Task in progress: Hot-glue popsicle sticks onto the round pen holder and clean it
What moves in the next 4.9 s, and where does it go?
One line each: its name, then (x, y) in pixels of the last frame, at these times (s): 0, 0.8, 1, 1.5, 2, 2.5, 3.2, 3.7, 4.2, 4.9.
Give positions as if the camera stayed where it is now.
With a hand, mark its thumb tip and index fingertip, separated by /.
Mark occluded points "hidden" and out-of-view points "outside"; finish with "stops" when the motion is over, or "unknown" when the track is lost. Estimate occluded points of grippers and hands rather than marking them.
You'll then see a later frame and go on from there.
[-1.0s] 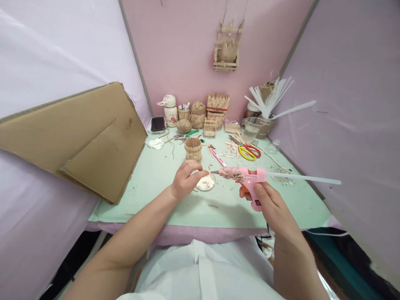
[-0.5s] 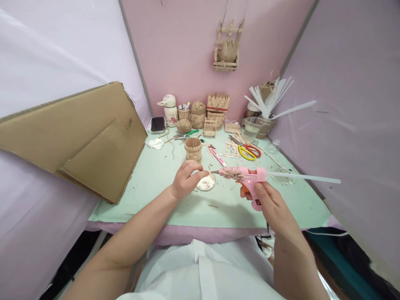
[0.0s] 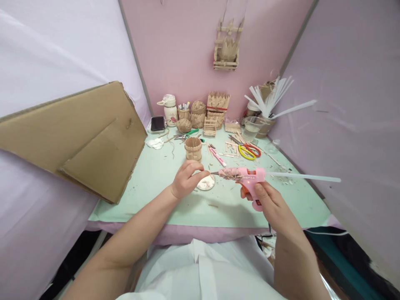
pink hot glue gun: (248, 179) (271, 181) (271, 185) stops
small popsicle stick piece: (208, 172) (185, 151) (177, 146) (184, 150) (186, 151) (188, 152) (188, 153) (189, 153) (188, 153) hidden
left hand: (205, 174)/(210, 173) (185, 151)/(184, 152) (178, 148)/(177, 147) (186, 151)/(183, 151) (189, 152)/(186, 153) (191, 153)/(190, 154) (191, 154)/(189, 154) (191, 154)/(189, 155) (191, 154)/(187, 156) (189, 154)/(187, 153)
right hand: (254, 182)/(244, 192) (268, 183)/(274, 179) (271, 187)/(281, 179) (195, 167)/(199, 143) (189, 157)/(198, 144) (190, 161)/(198, 149) (189, 164)/(197, 152) stops

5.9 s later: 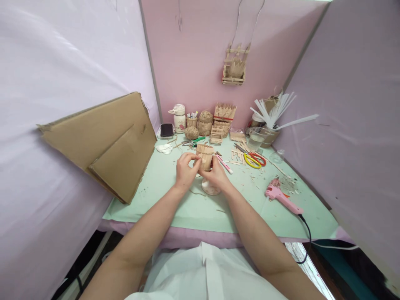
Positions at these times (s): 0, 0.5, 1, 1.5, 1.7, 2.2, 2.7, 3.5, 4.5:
left hand: (199, 160)/(200, 160) (199, 160)/(200, 161) (200, 157)/(198, 152) (201, 159)/(198, 152) (201, 159)/(197, 153) (201, 158)/(198, 152) (201, 158)/(198, 153) (208, 168)/(201, 154) (207, 171)/(198, 150)
right hand: (198, 169)/(206, 160) (197, 169)/(206, 160) (198, 169)/(205, 157) (198, 170)/(204, 158) (198, 170)/(203, 159) (199, 170)/(203, 159) (199, 170)/(203, 158) (201, 169)/(206, 155) (217, 165)/(217, 157)

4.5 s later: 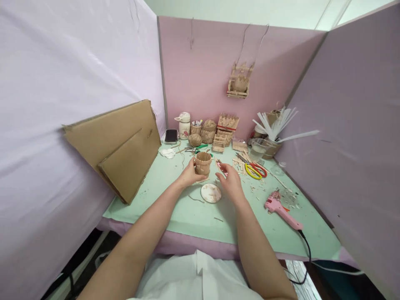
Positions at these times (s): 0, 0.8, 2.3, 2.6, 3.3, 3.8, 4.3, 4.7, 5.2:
left hand: (207, 178)/(200, 157) (197, 168)/(195, 175) (204, 180)/(208, 180) (204, 179)/(208, 180) (210, 179)/(210, 181) (210, 179)/(207, 178) stops
right hand: (217, 172)/(218, 165) (221, 186)/(218, 187) (211, 184)/(208, 184) (208, 186)/(206, 187) (210, 179)/(208, 181) (218, 176)/(216, 177) (221, 180)/(219, 180) (224, 186)/(221, 187) (221, 192)/(215, 192)

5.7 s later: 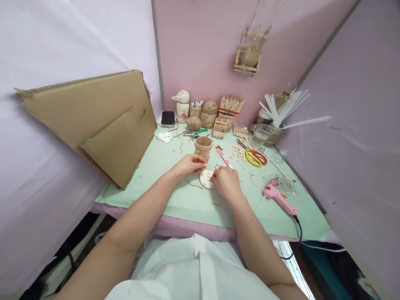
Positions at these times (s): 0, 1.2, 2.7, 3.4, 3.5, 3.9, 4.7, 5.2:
pink hot glue gun: (276, 195) (276, 195) (276, 195) (276, 195) (276, 195) (275, 192) (244, 177) (243, 177)
small popsicle stick piece: (206, 165) (209, 161) (212, 162) (207, 152) (194, 144) (180, 142) (208, 162) (209, 163)
small popsicle stick piece: hidden (213, 163) (233, 166) hidden hidden hidden hidden hidden
left hand: (209, 166)/(207, 164) (214, 163)/(209, 160) (214, 166)/(212, 163) (206, 154)/(204, 151) (194, 145)/(192, 142) (181, 139)/(181, 141) (209, 160)/(207, 160) (210, 163)/(209, 162)
right hand: (215, 176)/(215, 179) (213, 161)/(213, 164) (234, 167)/(232, 169) (274, 189)/(282, 184) (277, 194)/(287, 190) (271, 196)/(278, 196) (246, 181)/(233, 183) (244, 181)/(232, 186)

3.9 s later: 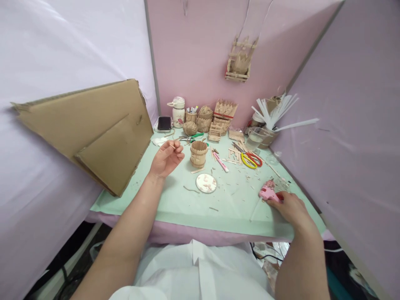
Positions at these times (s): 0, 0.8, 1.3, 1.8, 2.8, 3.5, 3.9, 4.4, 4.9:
pink hot glue gun: (270, 194) (236, 181) (235, 181) (235, 181) (234, 180) (234, 180) (234, 181) (270, 185) (269, 191)
small popsicle stick piece: (175, 148) (203, 167) stops
left hand: (176, 145)/(176, 147) (204, 165)/(203, 164) (205, 168)/(204, 167) (206, 168)/(204, 167) (206, 168)/(204, 167) (206, 168)/(204, 168) (205, 167)/(203, 167) (204, 166)/(202, 165) (207, 168)/(204, 167)
right hand: (267, 198)/(274, 199) (240, 184)/(228, 187) (238, 184)/(228, 189) (238, 184)/(227, 190) (238, 184)/(228, 191) (238, 184)/(228, 191) (237, 185)/(228, 193) (267, 187)/(271, 185) (235, 182)/(231, 184)

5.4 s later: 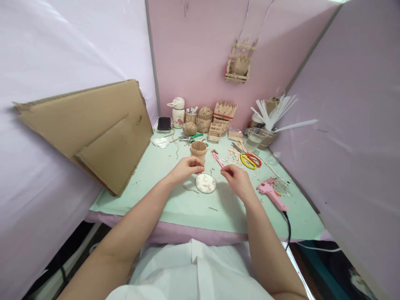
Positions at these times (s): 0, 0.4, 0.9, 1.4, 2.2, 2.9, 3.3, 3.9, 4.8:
small popsicle stick piece: (221, 171) (205, 165) (204, 166) (204, 166) (205, 167) stops
right hand: (222, 172)/(220, 174) (206, 166)/(204, 166) (206, 167)/(204, 167) (205, 167)/(204, 167) (205, 167)/(204, 168) (207, 166)/(207, 170) stops

